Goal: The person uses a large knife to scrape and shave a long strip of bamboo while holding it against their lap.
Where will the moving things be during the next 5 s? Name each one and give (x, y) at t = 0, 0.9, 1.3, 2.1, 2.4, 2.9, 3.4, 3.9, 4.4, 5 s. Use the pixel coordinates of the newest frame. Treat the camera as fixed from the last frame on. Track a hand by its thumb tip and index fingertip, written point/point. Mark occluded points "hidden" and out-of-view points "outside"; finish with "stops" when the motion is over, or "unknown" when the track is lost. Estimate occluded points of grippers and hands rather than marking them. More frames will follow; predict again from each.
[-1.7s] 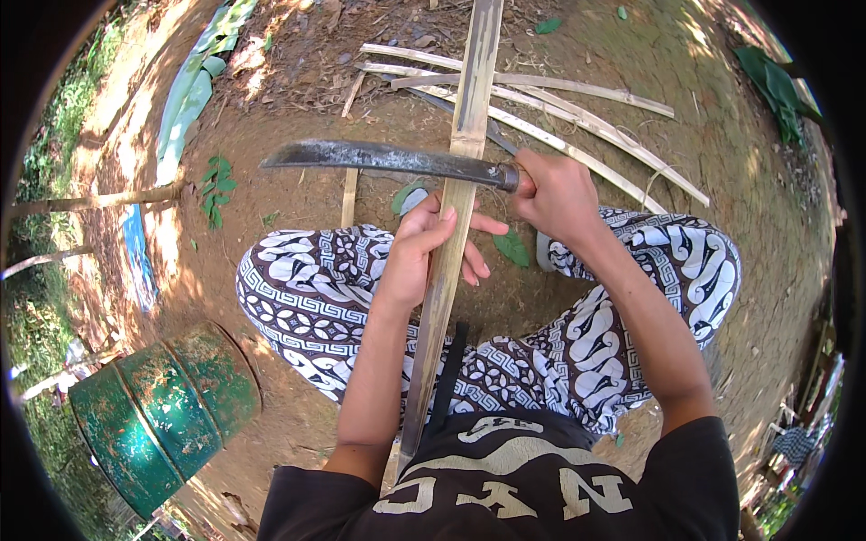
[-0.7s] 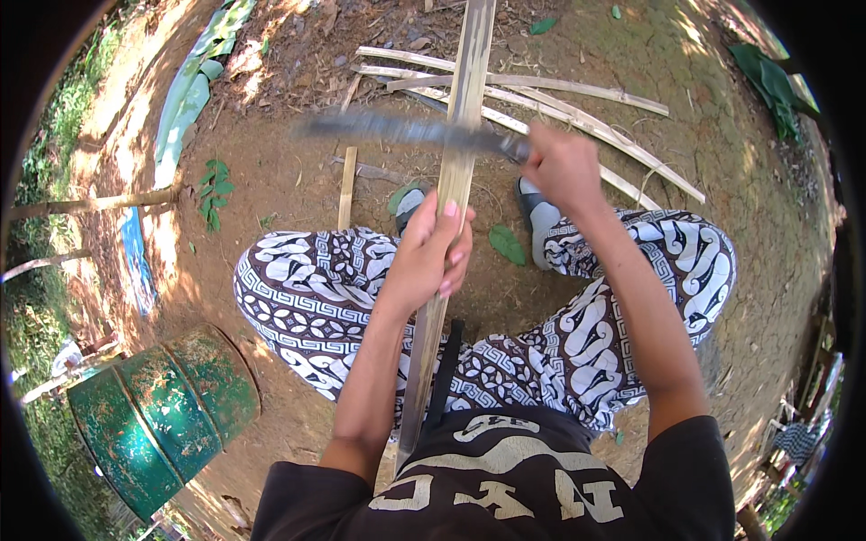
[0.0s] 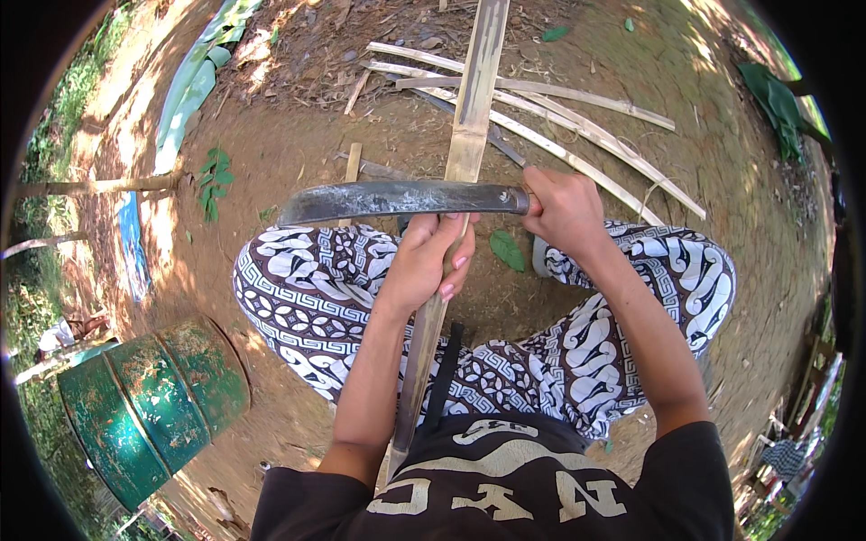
large knife with wooden handle: (422, 196) (582, 63) (475, 106) (426, 192) (433, 196) (552, 69) (422, 188) (445, 141) (428, 182) (458, 180)
long bamboo strip: (452, 230) (450, 224) (468, 228) (464, 238) (462, 242) (440, 233) (456, 238) (455, 243) (454, 242) (479, 253)
left hand: (458, 206)/(478, 219) (456, 212)/(474, 223) (472, 196)/(497, 218) (481, 213)/(501, 224) (482, 217)/(494, 224) (453, 204)/(475, 208) (473, 211)/(488, 209) (471, 205)/(490, 204) (471, 209)/(491, 209) (499, 213)/(521, 219)
right hand: (529, 201)/(538, 191) (596, 115)/(607, 131) (565, 162)/(577, 162) (534, 201)/(543, 193) (535, 195)/(538, 184) (585, 128)/(586, 134) (528, 192)/(530, 183) (539, 160)/(545, 156) (526, 185)/(530, 175) (555, 192)/(560, 185)

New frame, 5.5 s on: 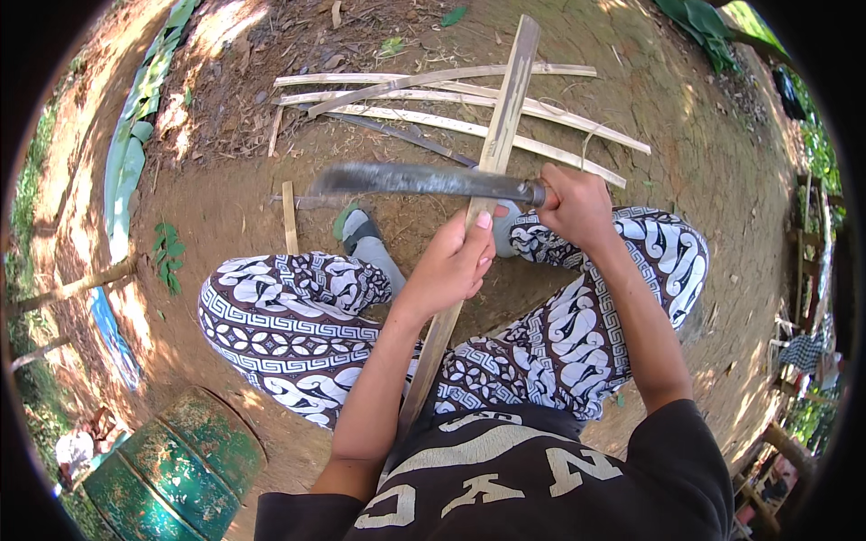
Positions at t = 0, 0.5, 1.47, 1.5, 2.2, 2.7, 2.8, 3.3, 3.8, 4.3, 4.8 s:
large knife with wooden handle: (452, 181) (450, 187) (457, 169) (453, 184) (454, 181) (458, 142) (455, 143) (432, 167) (437, 153) (490, 87) (431, 91)
long bamboo strip: (467, 243) (472, 249) (469, 253) (469, 254) (469, 251) (468, 251) (464, 252) (451, 248) (446, 267) (445, 268) (426, 262)
left hand: (487, 212)/(506, 216) (492, 228)/(506, 232) (490, 230)/(503, 235) (488, 230)/(500, 235) (489, 224)/(500, 229) (490, 219)/(500, 224) (486, 222)/(497, 228) (465, 220)/(485, 223) (465, 230)/(477, 232) (463, 231)/(476, 234) (431, 225)/(449, 229)
right hand: (546, 191)/(553, 186) (554, 200)/(554, 190) (550, 179)/(552, 180) (547, 183)/(549, 183) (545, 181)/(548, 179) (546, 171)/(546, 160) (541, 167)/(542, 158) (528, 177)/(529, 170) (524, 157)/(527, 154) (535, 127)/(541, 129) (495, 122)/(501, 122)

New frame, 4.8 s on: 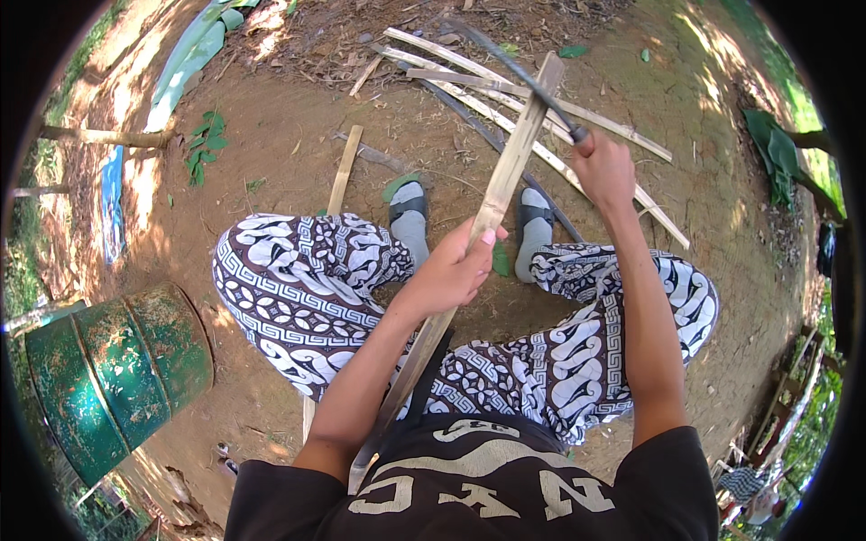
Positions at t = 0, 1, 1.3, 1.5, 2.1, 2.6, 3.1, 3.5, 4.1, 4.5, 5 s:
large knife with wooden handle: (536, 89) (430, 180) (447, 149) (520, 88) (421, 179) (425, 178) (443, 150) (488, 111) (462, 125) (445, 155) (554, 96)
long bamboo strip: (471, 262) (438, 245) (438, 245) (444, 246) (446, 244) (449, 244) (449, 241) (451, 249) (447, 254) (447, 251) (444, 233)
left hand: (492, 230)/(505, 238) (463, 226)/(472, 222) (463, 226)/(472, 222) (469, 228)/(478, 223) (470, 230)/(477, 225) (473, 228)/(482, 223) (472, 225)/(480, 220) (476, 236)/(482, 230) (471, 240)/(477, 236) (473, 228)/(479, 225) (459, 229)/(473, 225)
right hand: (585, 149)/(590, 152) (520, 188)/(527, 180) (532, 162)/(539, 161) (558, 141)/(562, 144) (521, 197)/(522, 188) (522, 185)/(527, 183) (531, 177)/(535, 173) (546, 169)/(548, 167) (540, 167)/(542, 167) (532, 176)/(535, 169) (561, 153)/(569, 168)

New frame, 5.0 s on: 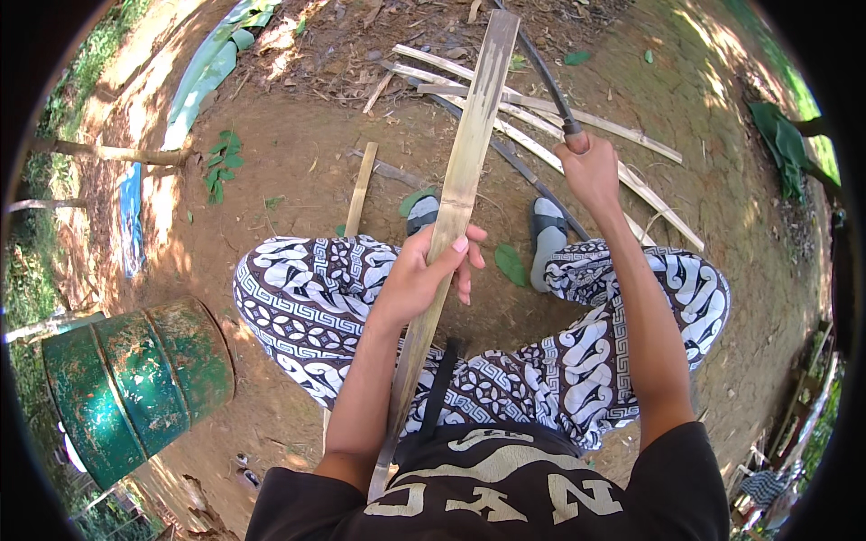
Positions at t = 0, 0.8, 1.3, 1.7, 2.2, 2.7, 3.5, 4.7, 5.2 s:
large knife with wooden handle: (552, 87) (632, 85) (456, 162) (434, 170) (520, 78) (538, 84) (447, 136) (434, 193) (558, 81)
long bamboo strip: (448, 241) (454, 262) (465, 258) (449, 256) (454, 274) (427, 256) (440, 268) stops
left hand: (461, 236)/(478, 230) (486, 171)/(510, 198) (499, 198)/(511, 217) (476, 207)/(485, 221) (483, 228)/(495, 245) (439, 202)/(463, 217) (477, 221)/(474, 228) (478, 232)/(476, 224) (483, 233)/(482, 230)
right hand: (565, 146)/(576, 161) (610, 145)/(619, 163) (551, 194)/(559, 192) (532, 180)/(538, 172) (575, 123)/(579, 126) (565, 155)/(571, 164) (528, 167)/(534, 165) (526, 189)/(533, 181) (582, 127)/(585, 136)

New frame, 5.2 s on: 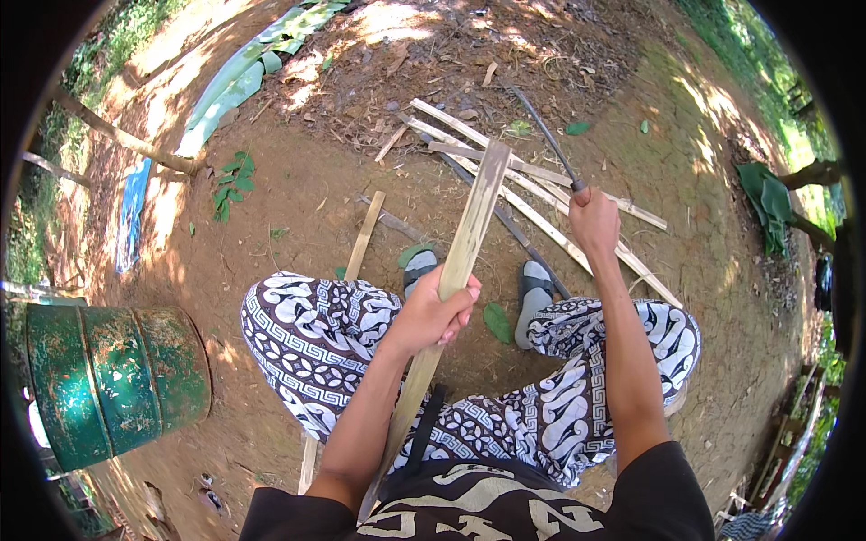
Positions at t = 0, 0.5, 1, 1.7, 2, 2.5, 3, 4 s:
large knife with wooden handle: (558, 150) (424, 262) (415, 258) (426, 242) (428, 247) (544, 145) (420, 248) (400, 207)
left hand: (477, 292)/(475, 288) (471, 282)/(469, 282) (467, 277)/(464, 277) (467, 281)/(465, 278) (467, 278)/(466, 275) (476, 292)/(473, 287) (469, 278)/(465, 279) (470, 260)/(465, 267)
right hand: (575, 195)/(577, 203) (510, 263)/(515, 259) (504, 258)/(508, 253) (508, 257)/(513, 252) (508, 253)/(514, 247) (571, 197)/(575, 200) (506, 252)/(510, 247) (508, 221)/(520, 217)

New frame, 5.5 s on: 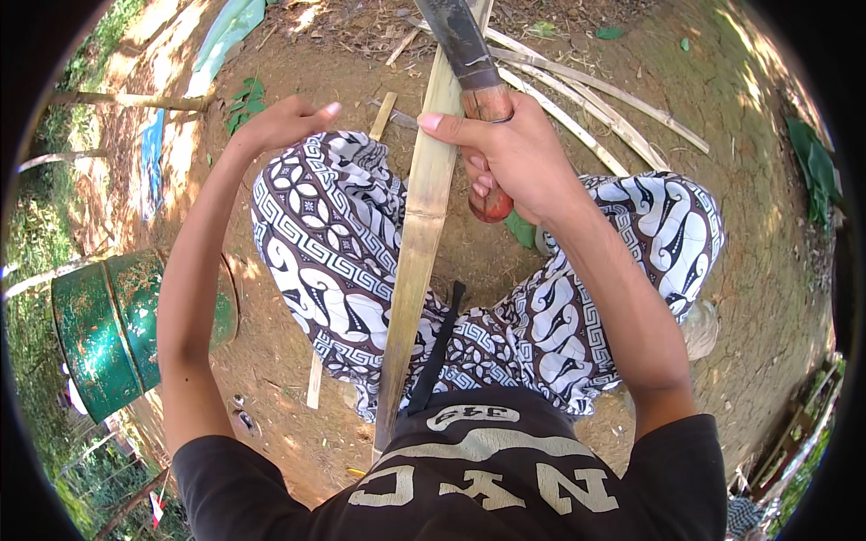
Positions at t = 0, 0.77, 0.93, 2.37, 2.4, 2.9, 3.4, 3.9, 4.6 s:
large knife with wooden handle: (460, 41) (455, 9) (467, 15) (427, 142) (431, 143) (483, 36) (434, 115) (508, 41) (741, 117)
long bamboo strip: (426, 210) (449, 186) (450, 178) (444, 199) (443, 201) (446, 203) (446, 208) (453, 214) (578, 223)
left hand: (327, 133)/(316, 135) (477, 143)/(489, 151) (482, 137)/(488, 130) (468, 156)/(482, 169) (468, 158)/(481, 171) (471, 164)/(479, 175) (471, 165)/(471, 169) (486, 180)/(491, 183) (599, 232)/(593, 236)
right hand: (423, 124)/(460, 138) (467, 98)/(513, 131) (511, 95)/(580, 126) (534, 146)/(539, 138) (542, 135)/(547, 128) (560, 91)/(568, 95) (534, 121)/(543, 123) (584, 97)/(590, 100) (695, 157)/(698, 181)

